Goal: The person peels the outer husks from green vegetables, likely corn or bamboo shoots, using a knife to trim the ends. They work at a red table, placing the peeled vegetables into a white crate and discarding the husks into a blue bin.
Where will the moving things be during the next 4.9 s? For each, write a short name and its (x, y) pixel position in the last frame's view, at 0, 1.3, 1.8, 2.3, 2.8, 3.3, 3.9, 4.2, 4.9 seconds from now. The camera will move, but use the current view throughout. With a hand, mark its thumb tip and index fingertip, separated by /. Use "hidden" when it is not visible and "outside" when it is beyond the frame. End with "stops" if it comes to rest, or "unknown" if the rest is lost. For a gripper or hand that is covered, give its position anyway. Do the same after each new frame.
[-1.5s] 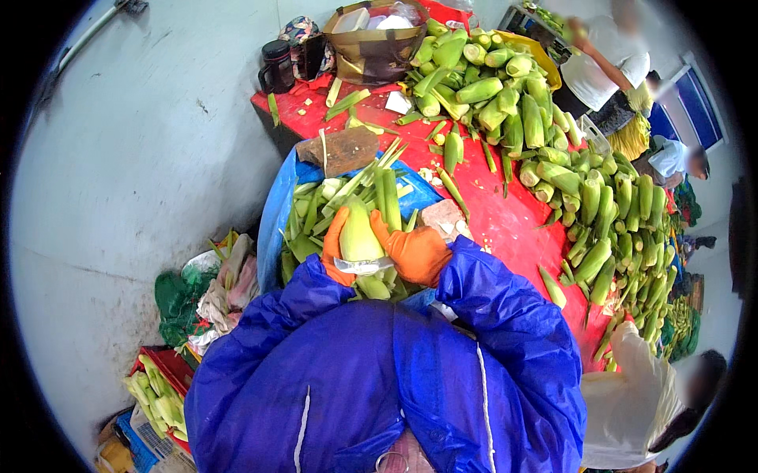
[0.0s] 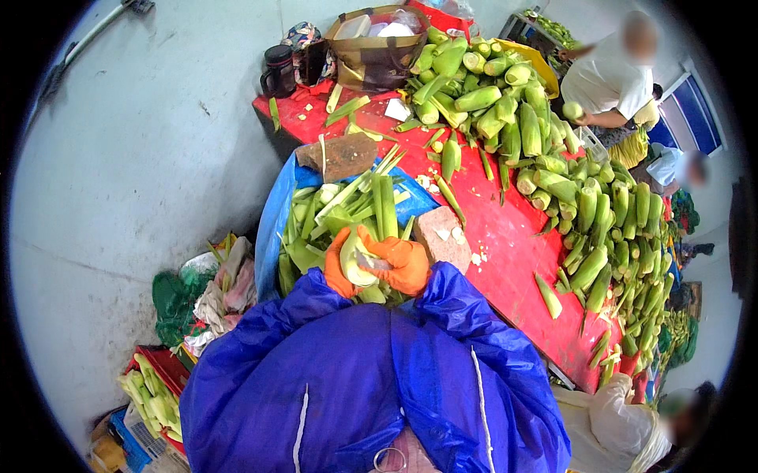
small curved knife: (371, 260) (408, 233) (407, 230) (424, 233) hidden hidden (322, 232) (408, 208) (524, 180)
ear of corn: (358, 257) (376, 260) (364, 252) (339, 249) (339, 247) (325, 278) (116, 454) hidden hidden
left hand: (345, 231)/(372, 229) (373, 246)/(381, 243) (373, 252)/(374, 235) (331, 232)/(346, 224) (314, 221)/(335, 210) (293, 266)/(319, 255) (134, 437)/(136, 428) (220, 274)/(225, 262) (322, 233)/(322, 222)
right hand: (368, 265)/(363, 235) (393, 255)/(391, 256) (395, 255)/(388, 257) (413, 247)/(407, 248) (395, 236)/(399, 224) (383, 233)/(371, 238) (313, 256)/(314, 268) (359, 274)/(345, 284) (519, 185)/(519, 188)

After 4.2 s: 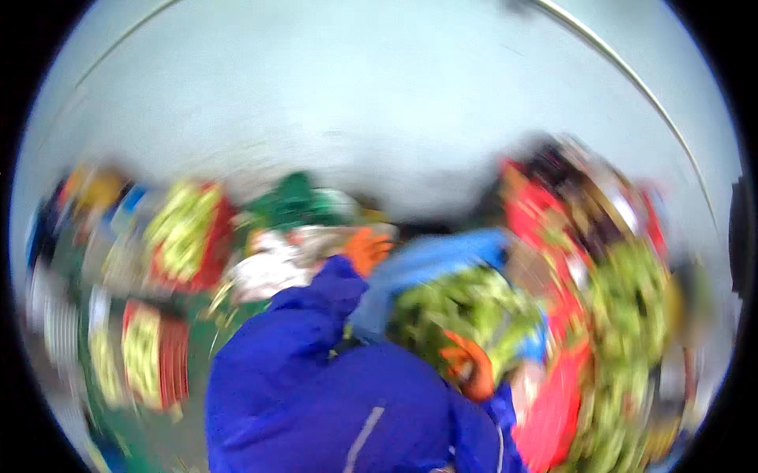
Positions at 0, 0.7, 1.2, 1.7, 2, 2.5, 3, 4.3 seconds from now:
small curved knife: (530, 325) (595, 368) (586, 366) (571, 363) (482, 333) (488, 324) (493, 325) (527, 336)
ear of corn: (612, 334) (612, 334) (612, 335) (549, 326) (492, 320) (485, 322) (476, 326) (503, 328)
left hand: (355, 230)/(365, 226) (463, 285)/(465, 276) (447, 298)/(442, 280) (536, 323)/(542, 306) (485, 282)/(502, 298) (474, 285)/(495, 301) (468, 296)/(487, 310) (503, 322)/(507, 312)
right hand: (470, 340)/(449, 335) (590, 369)/(587, 371) (595, 337)/(584, 342) (554, 364)/(535, 354) (496, 350)/(523, 312) (479, 347)/(498, 316) (486, 329)/(493, 320) (505, 338)/(500, 334)

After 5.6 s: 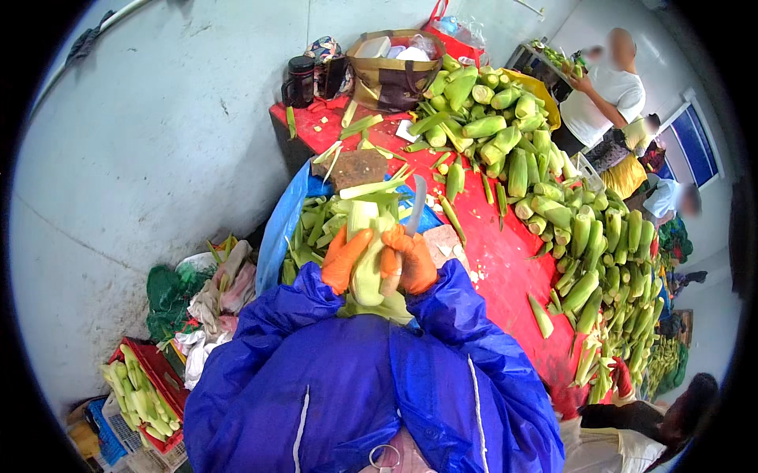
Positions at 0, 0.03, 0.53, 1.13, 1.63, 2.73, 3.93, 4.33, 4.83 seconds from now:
small curved knife: (416, 212) (415, 212) (465, 252) (508, 289) hidden (541, 186) (398, 277) (393, 259) (419, 239)
ear of corn: (366, 252) (365, 251) (357, 229) (443, 288) hidden hidden hidden hidden hidden
ear of corn: (552, 213) (552, 213) (552, 213) (552, 213) (552, 213) (558, 192) (377, 253) (377, 267) (387, 258)
left hand: (360, 229)/(376, 219) (361, 227)/(377, 219) (372, 226)/(357, 193) (386, 303)/(392, 300) (378, 252)/(380, 219) (314, 246)/(310, 230) (360, 231)/(386, 233) (359, 237)/(384, 238) (382, 242)/(392, 238)
right hand: (390, 237)/(383, 251) (393, 239)/(383, 252) (391, 226)/(399, 203) (487, 285)/(472, 270) (531, 388)/(523, 389) (537, 202)/(548, 191) (390, 274)/(391, 244) (391, 268)/(389, 244) (396, 257)/(394, 268)

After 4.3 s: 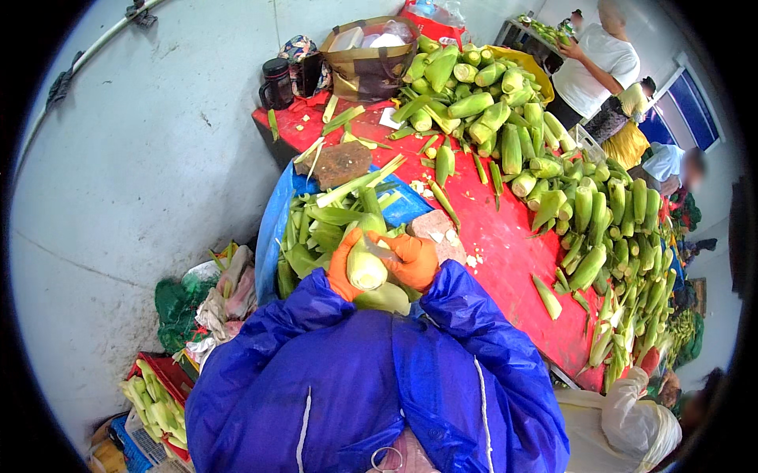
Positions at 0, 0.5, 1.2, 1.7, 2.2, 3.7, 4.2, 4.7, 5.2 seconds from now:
small curved knife: (380, 251) (404, 228) (410, 225) (410, 217) (505, 224) hidden (462, 202) (456, 213) (448, 225)
ear of corn: (367, 260) (374, 250) (372, 261) (371, 241) (315, 207) (351, 231) (353, 235) (382, 221) (405, 240)
left hand: (347, 231)/(372, 230) (366, 235)/(379, 229) (370, 246)/(379, 240) (375, 226)/(377, 212) (278, 191)/(305, 182) (361, 225)/(356, 198) (338, 222)/(355, 196) (366, 195)/(377, 178) (405, 261)/(406, 216)
right hand: (379, 260)/(374, 236) (381, 249)/(382, 260) (391, 246)/(394, 260) (386, 235)/(389, 252) (477, 218)/(463, 225) (393, 225)/(400, 226) (436, 215)/(427, 221) (370, 228)/(380, 203) (417, 246)/(415, 205)

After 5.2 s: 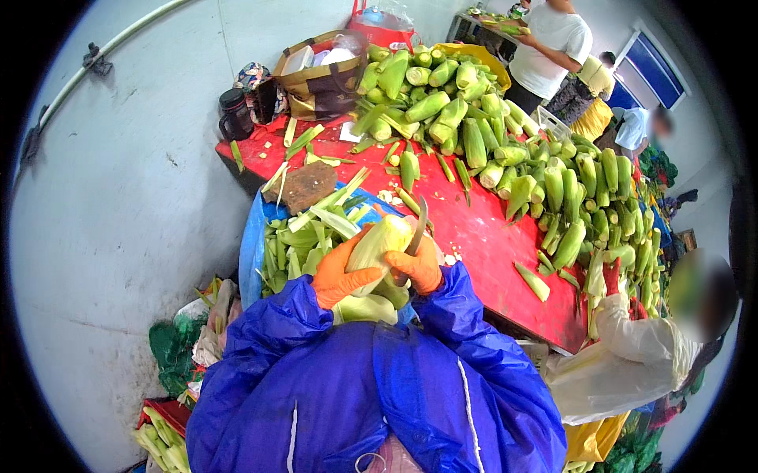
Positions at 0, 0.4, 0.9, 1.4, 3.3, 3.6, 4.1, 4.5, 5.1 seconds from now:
small curved knife: (417, 231) (437, 237) (448, 262) (457, 288) hidden (411, 244) (475, 210) (510, 190) (545, 171)
ear of corn: (378, 252) (392, 267) (401, 292) (407, 301) hidden hidden hidden hidden hidden
loose green corn husk: (520, 195) (520, 195) (520, 195) (520, 195) (520, 195) (520, 195) (518, 196) (449, 213) (467, 245)
left hand: (381, 272)/(376, 228) (383, 273)/(382, 242) (384, 285)/(393, 286) (389, 292)/(400, 292) (202, 290)/(203, 283) (314, 273)/(318, 261) (325, 255)/(325, 247) (339, 246)/(337, 240) (360, 236)/(356, 231)
right hand: (389, 256)/(383, 216) (413, 256)/(397, 228) (436, 279)/(410, 265) (430, 300)/(421, 268) (346, 277)/(331, 284) (397, 259)/(381, 262) (527, 198)/(527, 200) (461, 221)/(462, 206) (542, 186)/(563, 176)

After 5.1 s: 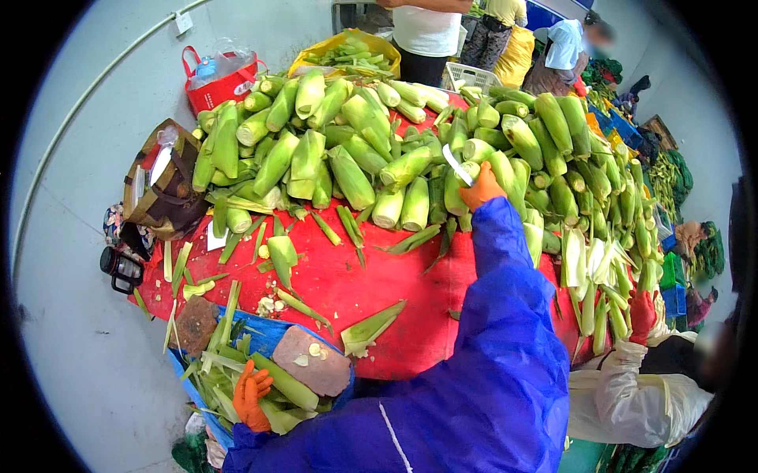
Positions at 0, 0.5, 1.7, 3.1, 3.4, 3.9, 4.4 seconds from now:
small curved knife: (458, 167) (298, 384) (238, 437) (258, 376) (247, 391) (262, 350) (206, 388)
ear of corn: (458, 189) (274, 358) (242, 414) (248, 414) (236, 417) (224, 427) (220, 418)
left hand: (247, 380)/(250, 364) (247, 350)/(268, 336) (218, 404)/(230, 393) (235, 416)/(236, 396) (239, 422)/(237, 398) (214, 430)/(217, 406) (242, 423)/(200, 402)
right hand: (461, 190)/(487, 161) (311, 384)/(277, 348) (246, 427)/(216, 422) (267, 407)/(268, 402) (257, 422)/(256, 417) (260, 370)/(271, 366) (214, 409)/(228, 416)

